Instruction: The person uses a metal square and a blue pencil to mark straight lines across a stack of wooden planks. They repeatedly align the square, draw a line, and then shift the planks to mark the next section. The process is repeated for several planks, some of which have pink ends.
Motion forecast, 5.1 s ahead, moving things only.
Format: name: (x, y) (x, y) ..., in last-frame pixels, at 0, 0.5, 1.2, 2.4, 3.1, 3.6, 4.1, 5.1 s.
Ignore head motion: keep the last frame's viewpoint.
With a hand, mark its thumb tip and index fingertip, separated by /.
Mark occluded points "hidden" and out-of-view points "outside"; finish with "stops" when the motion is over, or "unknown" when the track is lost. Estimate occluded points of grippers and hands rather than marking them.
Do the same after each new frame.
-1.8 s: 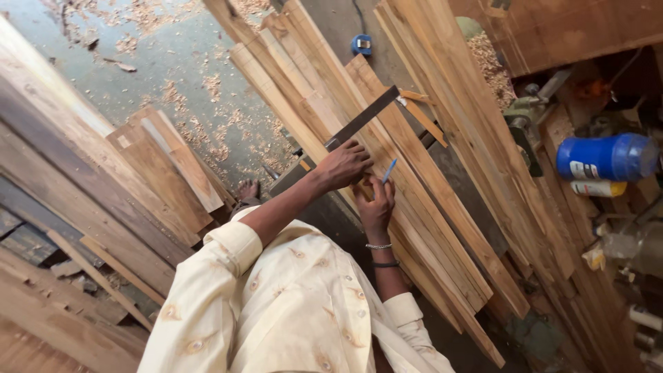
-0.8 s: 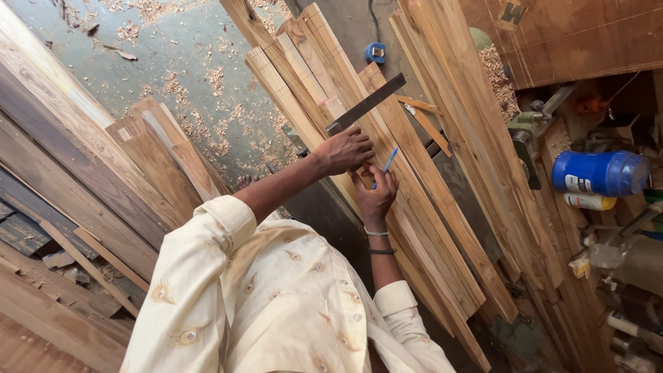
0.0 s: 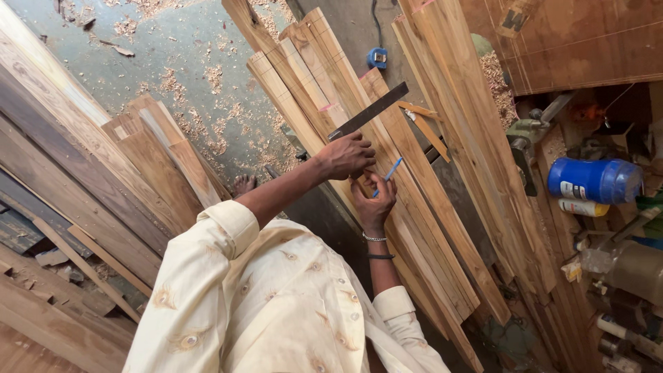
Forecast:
metal try square: (364, 115) (362, 116) (358, 118) (362, 116) (363, 122) (387, 245) (339, 268) (369, 293)
blue pencil: (391, 172) (413, 180) (370, 122) (361, 124) (444, 146) (481, 304) (391, 307) (396, 296)
left hand: (354, 171)/(364, 163) (358, 174)/(366, 163) (357, 174)/(362, 165) (359, 170)/(363, 163) (368, 173)/(380, 167) (377, 230)/(397, 242) (347, 252)/(358, 250) (366, 255)/(371, 248)
right hand: (352, 180)/(366, 176) (397, 170)/(414, 156) (371, 113)/(362, 120) (363, 117)/(360, 121) (446, 143)/(439, 133) (474, 298)/(466, 293) (373, 308)/(370, 311) (379, 307)/(383, 301)

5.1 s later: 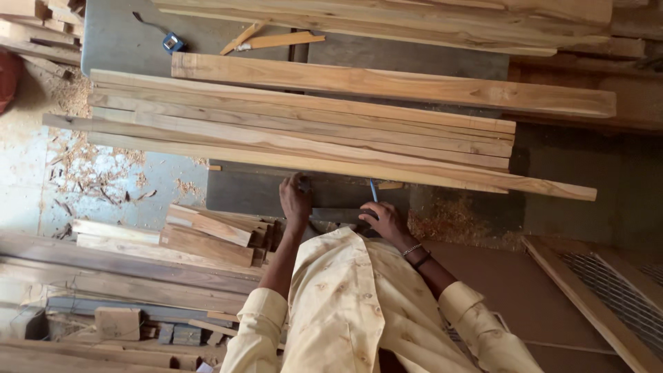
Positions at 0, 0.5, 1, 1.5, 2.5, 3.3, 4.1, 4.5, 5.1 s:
metal try square: (323, 213) (319, 211) (304, 205) stops
blue pencil: (374, 194) (427, 213) (466, 248) hidden hidden hidden (661, 86) hidden hidden
wooden plank with pink end: (385, 157) (385, 157) (385, 157) (385, 157) (382, 172) (418, 103) (388, 95) (372, 85) (372, 85)
left hand: (307, 183)/(302, 174) (309, 189)/(300, 180) (299, 181)/(288, 171) (272, 159)/(273, 160) (286, 148)/(292, 151) (326, 83)/(330, 98) (399, 105)/(403, 73) (365, 113)/(358, 100) (265, 183)/(270, 183)
right hand: (361, 216)/(365, 208) (415, 233)/(412, 224) (474, 241)/(460, 229) (587, 243)/(584, 237) (661, 166)/(636, 164) outside (656, 73)/(653, 78) (568, 144)/(563, 145) (516, 185)/(508, 182)

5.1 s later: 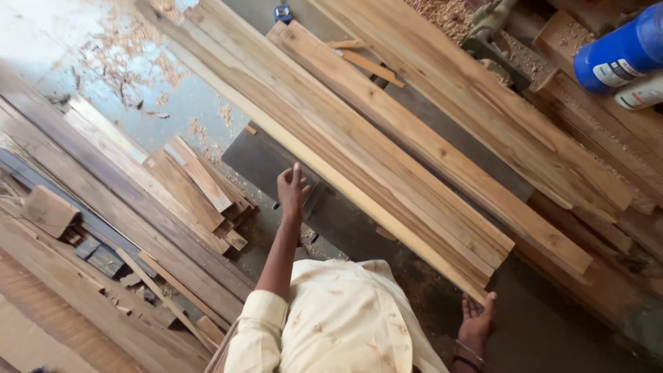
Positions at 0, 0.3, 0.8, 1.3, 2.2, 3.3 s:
metal try square: (314, 200) (314, 200) (314, 200) (314, 200) (314, 200) (378, 236)
blue pencil: hidden hidden hidden hidden (550, 310) (423, 306)
wooden plank with pale edge: (323, 171) (322, 194) (292, 212) (337, 185) (367, 160) (384, 168)
left hand: (296, 168)/(297, 171) (300, 158)/(301, 163) (283, 195)/(285, 191) (309, 159)/(310, 168) (352, 161)/(349, 166) (362, 238)/(355, 244)
right hand: (498, 292)/(490, 287) (496, 324)/(499, 315) (491, 361)/(495, 342) (511, 354)/(519, 348) (518, 276)/(526, 277) (392, 293)/(400, 284)

